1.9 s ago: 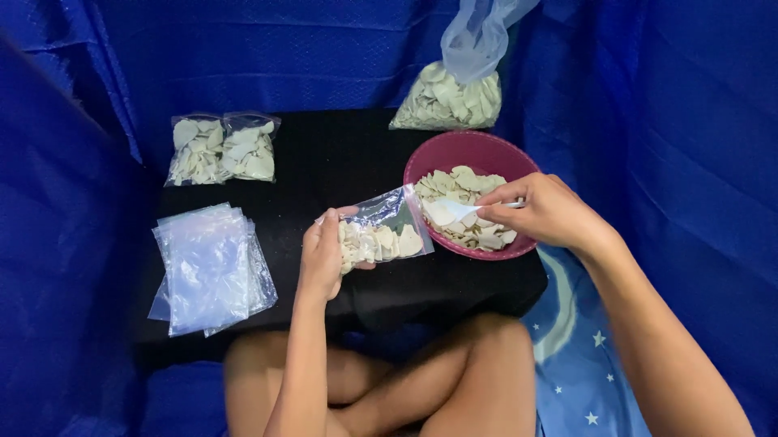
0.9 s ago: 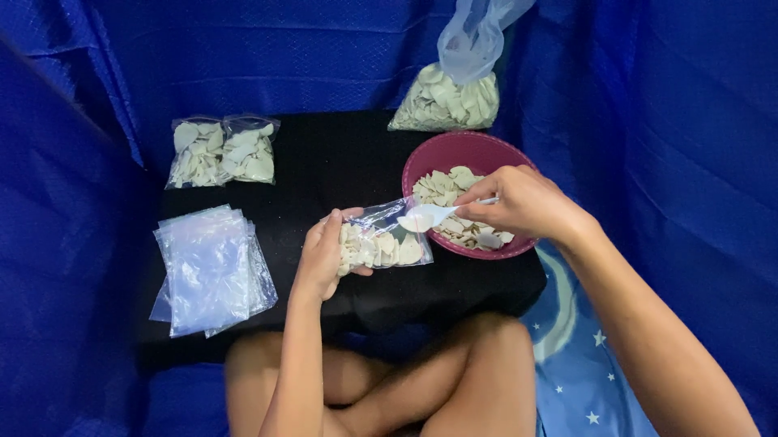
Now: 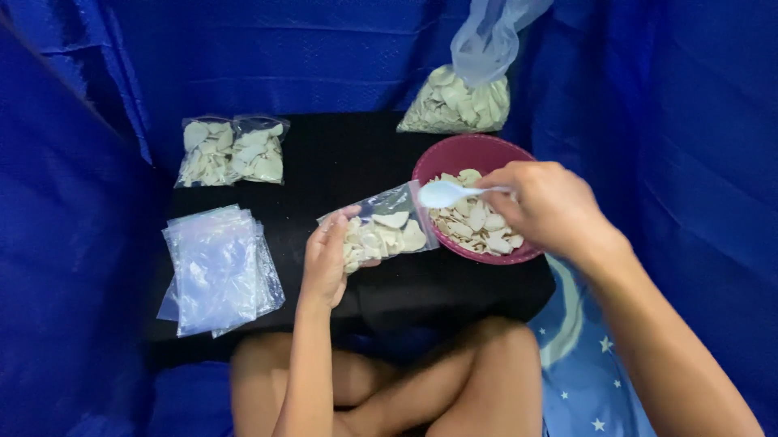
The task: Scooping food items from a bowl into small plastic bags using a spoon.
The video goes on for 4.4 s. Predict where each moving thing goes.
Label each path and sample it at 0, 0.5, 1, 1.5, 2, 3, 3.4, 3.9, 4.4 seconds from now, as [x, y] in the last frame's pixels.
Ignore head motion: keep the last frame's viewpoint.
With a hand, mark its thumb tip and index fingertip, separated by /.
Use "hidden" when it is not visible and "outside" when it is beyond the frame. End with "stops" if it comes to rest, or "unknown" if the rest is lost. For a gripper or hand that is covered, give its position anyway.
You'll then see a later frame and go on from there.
small clear zip bag of chips: [383, 232] [382, 234] [385, 236] [385, 237] [387, 234] [348, 209] [362, 208] [319, 203] [329, 220]
white plastic spoon: [464, 192] [491, 218] [477, 209] [435, 205] [433, 198] [481, 209] [453, 202] stops
left hand: [341, 216]/[356, 207] [341, 215]/[356, 207] [342, 213]/[359, 204] [342, 213]/[359, 204] [343, 215]/[361, 206] [310, 215]/[317, 196] [336, 225]/[334, 197] [330, 212]/[325, 205] [322, 204]/[319, 204]
right hand: [494, 199]/[489, 197] [513, 220]/[501, 219] [500, 216]/[491, 208] [456, 212]/[444, 204] [453, 201]/[443, 200] [506, 211]/[504, 213] [383, 187]/[373, 186] [348, 216]/[352, 170] [340, 242]/[338, 218]

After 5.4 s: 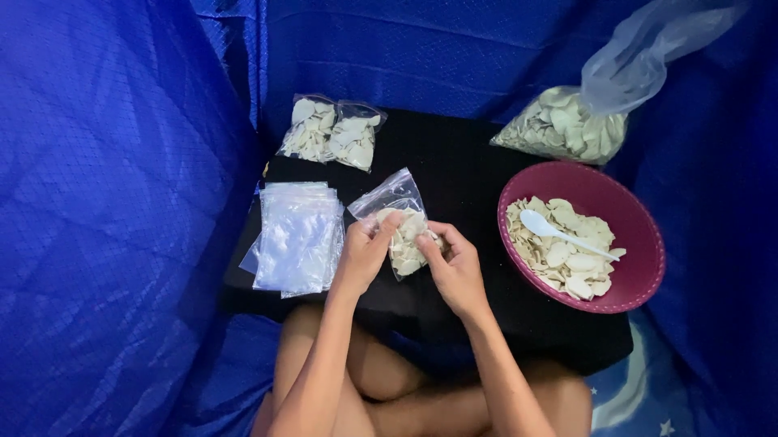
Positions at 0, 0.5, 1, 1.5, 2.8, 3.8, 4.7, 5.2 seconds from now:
small clear zip bag of chips: [399, 223] [402, 225] [415, 218] [396, 232] [398, 237] [405, 245] [458, 252] [461, 253]
white plastic spoon: [565, 237] [565, 237] [565, 237] [565, 237] [565, 237] [565, 237] [609, 265] [598, 267]
left hand: [397, 218]/[404, 230] [383, 213]/[395, 241] [370, 211]/[397, 202] [364, 212]/[375, 219] [380, 238]/[376, 225] [374, 234]/[375, 214] [432, 234]/[436, 217] [432, 235]/[436, 218]
right hand: [420, 242]/[419, 227] [426, 230]/[418, 225] [441, 217]/[429, 214] [421, 208]/[406, 186] [442, 244]/[456, 217] [484, 275]/[475, 259] [625, 273]/[618, 274] [593, 276]/[587, 273]

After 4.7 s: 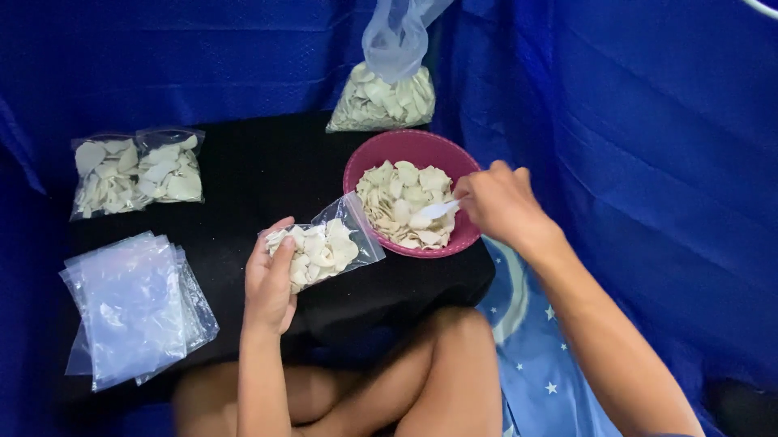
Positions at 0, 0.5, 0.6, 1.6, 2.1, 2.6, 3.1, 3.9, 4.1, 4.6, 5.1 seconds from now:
white plastic spoon: [445, 208] [436, 213] [436, 212] [423, 207] [422, 208] [406, 211] [399, 206] [391, 209] stops
right hand: [468, 206]/[464, 209] [444, 219]/[440, 218] [446, 218]/[441, 217] [443, 215]/[437, 207] [441, 216]/[435, 204] [423, 220]/[415, 208] [419, 212]/[409, 199] [407, 214]/[397, 204] [407, 212]/[398, 203] [390, 214]/[401, 209] [388, 204]/[408, 213]

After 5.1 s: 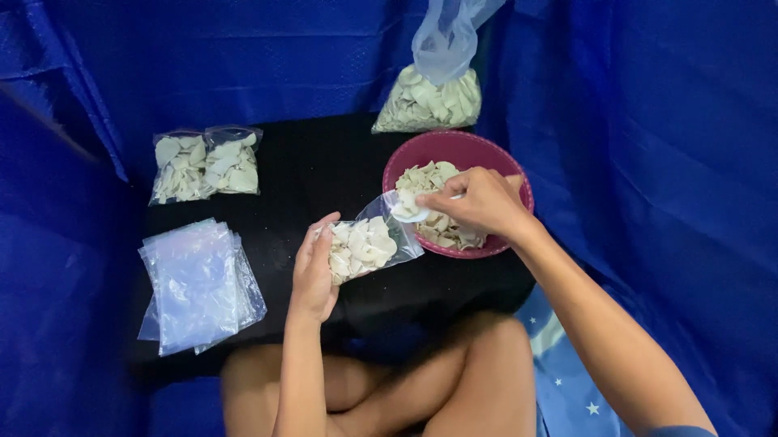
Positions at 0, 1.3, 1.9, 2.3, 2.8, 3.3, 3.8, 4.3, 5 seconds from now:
small clear zip bag of chips: [368, 240] [364, 234] [366, 236] [364, 236] [364, 237] [358, 227] [354, 234] [357, 243] [340, 249]
white plastic spoon: [425, 209] [447, 186] [439, 201] [448, 195] [439, 202] [444, 205] [428, 201] [374, 211] [340, 211]
left hand: [325, 229]/[335, 215] [332, 232]/[322, 211] [354, 242]/[322, 212] [341, 238]/[326, 211] [341, 246]/[330, 208] [395, 250]/[362, 167] [383, 244]/[357, 176] [359, 219]/[336, 182] [317, 212]/[333, 208]
right hand: [425, 205]/[443, 215] [469, 179]/[476, 184] [453, 200]/[453, 203] [459, 195]/[458, 194] [456, 205]/[453, 204] [456, 208]/[459, 207] [445, 201]/[445, 198] [384, 200]/[399, 205] [357, 190]/[377, 197]

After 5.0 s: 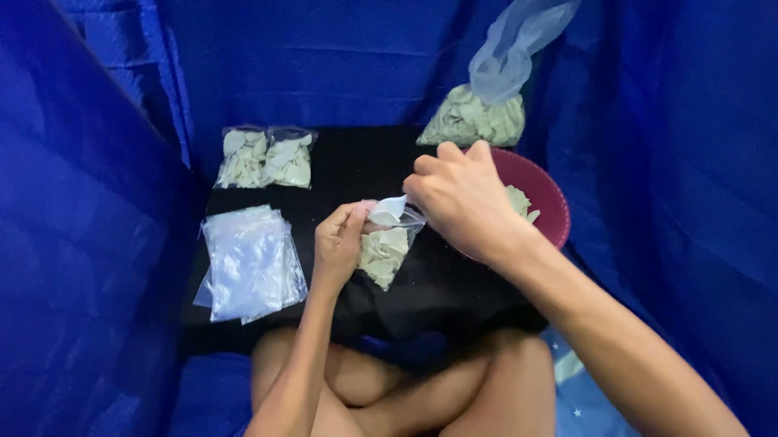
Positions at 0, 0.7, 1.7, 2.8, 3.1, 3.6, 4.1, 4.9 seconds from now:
small clear zip bag of chips: [385, 245] [371, 230] [396, 238] [404, 243] [401, 243] [391, 242] [395, 224] [355, 242]
white plastic spoon: [396, 206] [516, 208] [523, 222] [538, 214] stops
left hand: [368, 209]/[383, 207] [331, 194]/[352, 196] [371, 206]/[385, 210] [420, 239]/[394, 195] [395, 218]/[395, 192] [368, 205]/[393, 188] [404, 252]/[386, 207] [324, 228]/[316, 215]
right hand: [409, 191]/[428, 200] [538, 204]/[545, 203] [512, 202]/[515, 205] [441, 211]/[450, 208] [421, 212]/[436, 215] [409, 228]/[408, 225] [405, 192]/[398, 190] [400, 234]/[385, 228]

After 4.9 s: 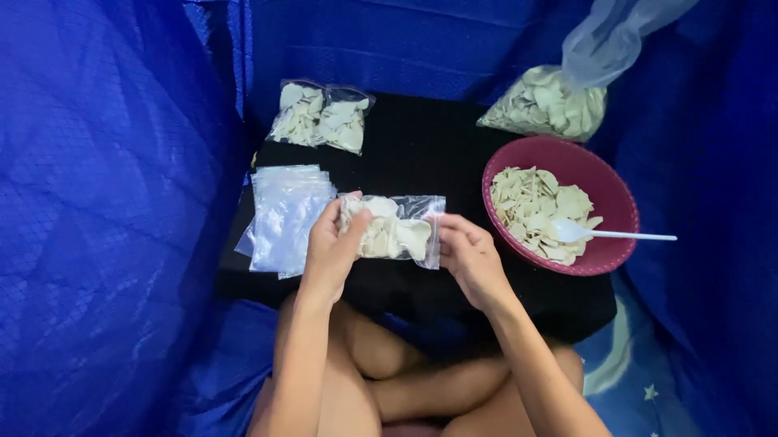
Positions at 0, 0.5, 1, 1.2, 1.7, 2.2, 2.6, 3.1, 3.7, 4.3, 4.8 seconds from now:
small clear zip bag of chips: [393, 229] [394, 238] [387, 238] [388, 239] [385, 234] [401, 245] [403, 243] [404, 225] [445, 237] [441, 233] [440, 240]
white plastic spoon: [610, 234] [610, 234] [610, 234] [610, 234] [610, 234] [610, 234] [610, 234] [610, 234] [585, 245] [601, 219] [614, 198]
left hand: [363, 209]/[356, 194] [363, 222]/[362, 211] [367, 223]/[351, 207] [361, 224]/[354, 211] [376, 233]/[342, 197] [354, 228]/[357, 215] [406, 238]/[405, 234] [399, 221]/[402, 213] [450, 232]/[447, 222] [446, 228]/[445, 218] [449, 235]/[448, 224]
right hand: [441, 229]/[426, 220] [432, 234]/[427, 228] [423, 237]/[424, 229] [424, 239]/[425, 226] [422, 236]/[423, 221] [439, 225]/[436, 212] [435, 201]/[434, 180] [458, 226]/[449, 206] [606, 241]/[607, 245] [632, 224]/[622, 237] [638, 202]/[631, 206]

